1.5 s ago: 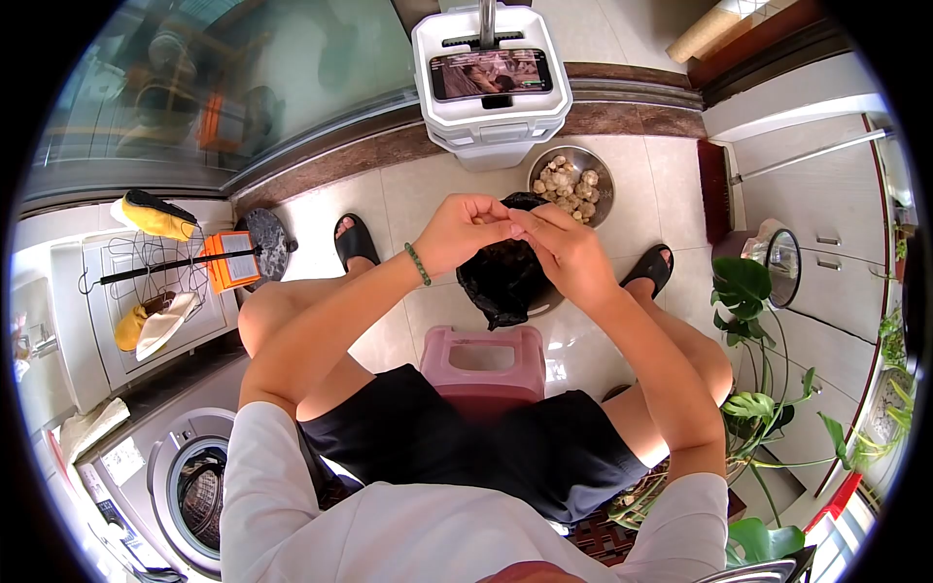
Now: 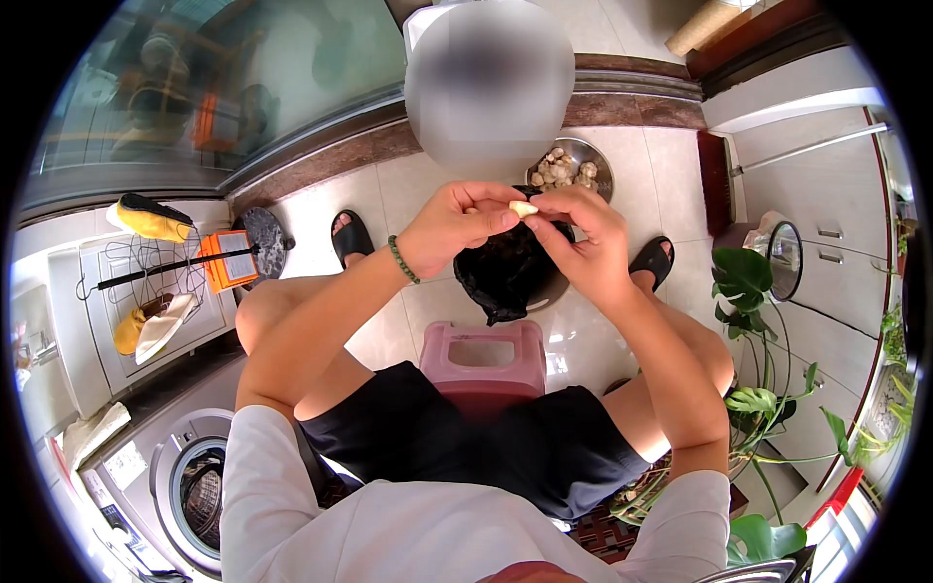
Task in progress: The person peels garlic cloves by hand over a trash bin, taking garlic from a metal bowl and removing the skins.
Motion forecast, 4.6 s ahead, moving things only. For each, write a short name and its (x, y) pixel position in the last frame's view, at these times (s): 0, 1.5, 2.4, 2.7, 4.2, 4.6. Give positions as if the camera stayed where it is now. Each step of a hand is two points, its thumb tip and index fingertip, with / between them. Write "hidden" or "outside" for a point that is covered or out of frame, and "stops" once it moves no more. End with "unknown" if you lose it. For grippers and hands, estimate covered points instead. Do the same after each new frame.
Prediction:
pale garlic clove: (522, 208) (527, 213) (536, 207) (536, 210) (526, 201) (515, 182)
left hand: (514, 214)/(527, 203) (516, 225)/(534, 200) (526, 222)/(540, 192) (523, 222)/(536, 195) (519, 212)/(530, 189) (508, 189)/(520, 173)
right hand: (535, 218)/(537, 202) (536, 226)/(554, 210) (542, 220)/(569, 202) (545, 220)/(554, 206) (543, 209)/(554, 182) (543, 207)/(546, 185)

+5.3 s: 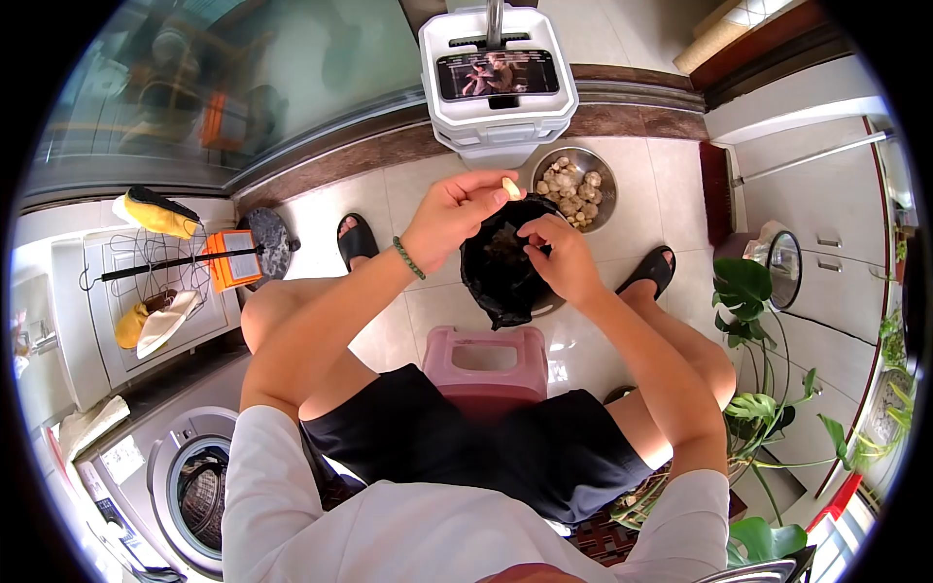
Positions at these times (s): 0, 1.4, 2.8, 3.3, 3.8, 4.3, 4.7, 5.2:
pale garlic clove: (510, 188) (523, 202) (530, 197) (529, 197) (527, 195) (520, 183) (520, 191) (526, 205)
left hand: (501, 194)/(516, 179) (514, 212)/(533, 191) (523, 207)/(536, 194) (523, 206)/(538, 192) (521, 203)/(535, 192) (509, 186)/(529, 170) (510, 193)/(526, 186) (523, 215)/(530, 206)
right hand: (533, 246)/(526, 234) (532, 217)/(548, 188) (540, 213)/(544, 190) (544, 215)/(552, 198) (544, 211)/(547, 199) (533, 230)/(532, 210) (540, 225)/(553, 209) (540, 222)/(546, 200)

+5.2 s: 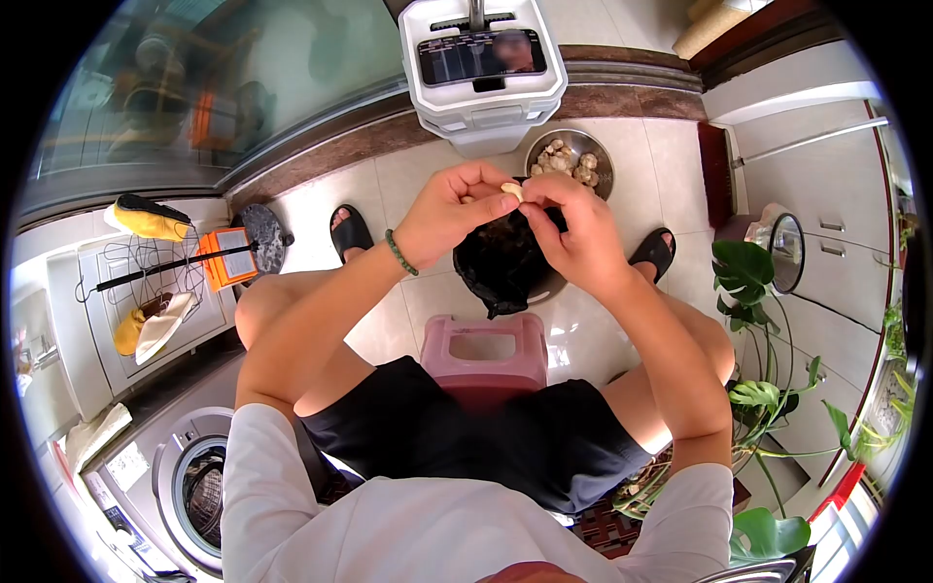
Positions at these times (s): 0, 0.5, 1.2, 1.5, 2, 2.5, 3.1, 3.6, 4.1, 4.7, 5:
pale garlic clove: (512, 191) (518, 190) (517, 194) (518, 193) (518, 194) (519, 189) (511, 177) (517, 189) (499, 167) (517, 197) (517, 199)
left hand: (510, 201)/(517, 191) (513, 194)/(518, 197) (513, 206)/(515, 198) (509, 204)/(511, 200) (508, 208)/(510, 200) (510, 204)/(511, 193) (503, 182)/(508, 178) (509, 193)/(514, 188) (487, 167)/(503, 164) (506, 201)/(515, 193) (504, 201)/(518, 196)
right hand: (527, 209)/(532, 185) (534, 204)/(548, 176) (528, 204)/(540, 183) (527, 206)/(539, 186) (530, 203)/(543, 181) (535, 199)/(557, 171) (530, 209)/(542, 187) (534, 203)/(541, 187) (516, 227)/(522, 198) (549, 187)/(540, 196) (534, 207)/(534, 205)

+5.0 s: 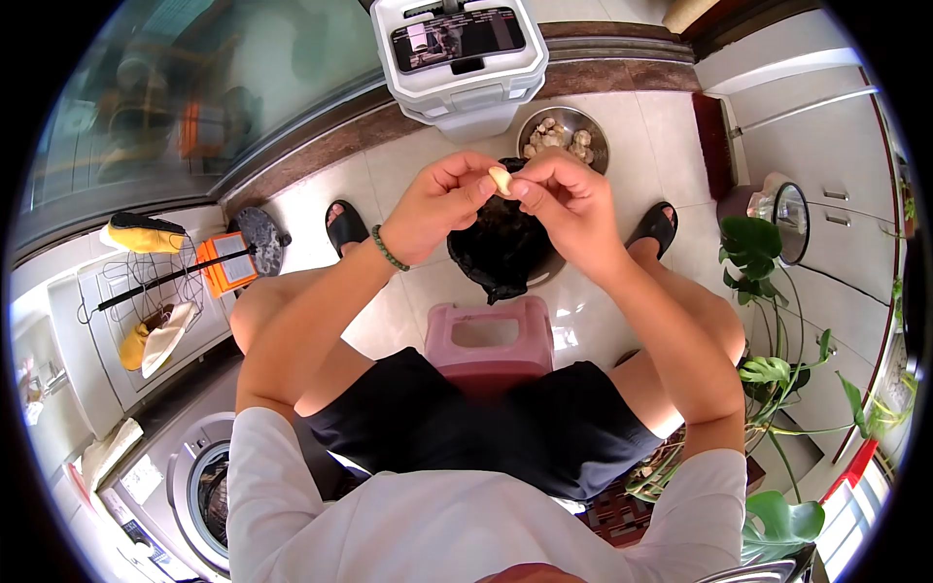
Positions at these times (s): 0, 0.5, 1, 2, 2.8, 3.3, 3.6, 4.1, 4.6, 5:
pale garlic clove: (500, 179) (504, 173) (502, 196) (509, 201) (499, 188) (504, 193) (508, 194) (502, 181) (503, 189) (510, 187)
left hand: (486, 182)/(501, 176) (491, 178)/(506, 173) (497, 187)/(519, 190) (497, 191)/(522, 191) (488, 192)/(503, 180) (500, 196)/(509, 182) (499, 197)/(510, 177) (489, 185)/(500, 177) (498, 191)/(502, 192) (509, 194)/(511, 193)
right hand: (518, 186)/(518, 184) (516, 184)/(517, 175) (511, 199)/(514, 193) (511, 187)/(515, 197) (499, 198)/(505, 194) (518, 181)/(510, 189) (522, 173)/(509, 186) (509, 183)/(508, 183) (508, 178)/(502, 181) (520, 169)/(510, 180)

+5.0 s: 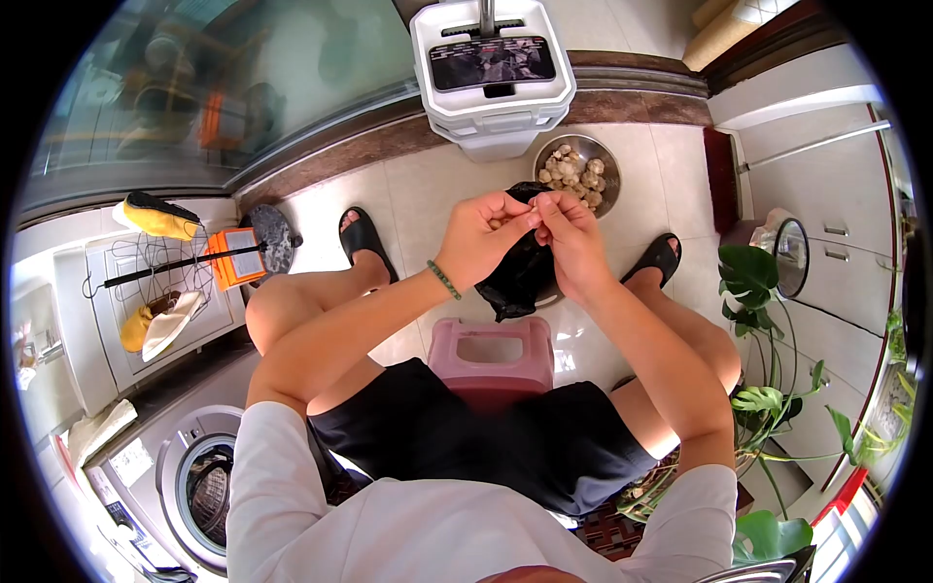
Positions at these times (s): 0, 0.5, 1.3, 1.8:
right hand: (544, 195)/(534, 205) (555, 195)/(541, 218) (540, 216)/(534, 209) (544, 212)/(541, 200)

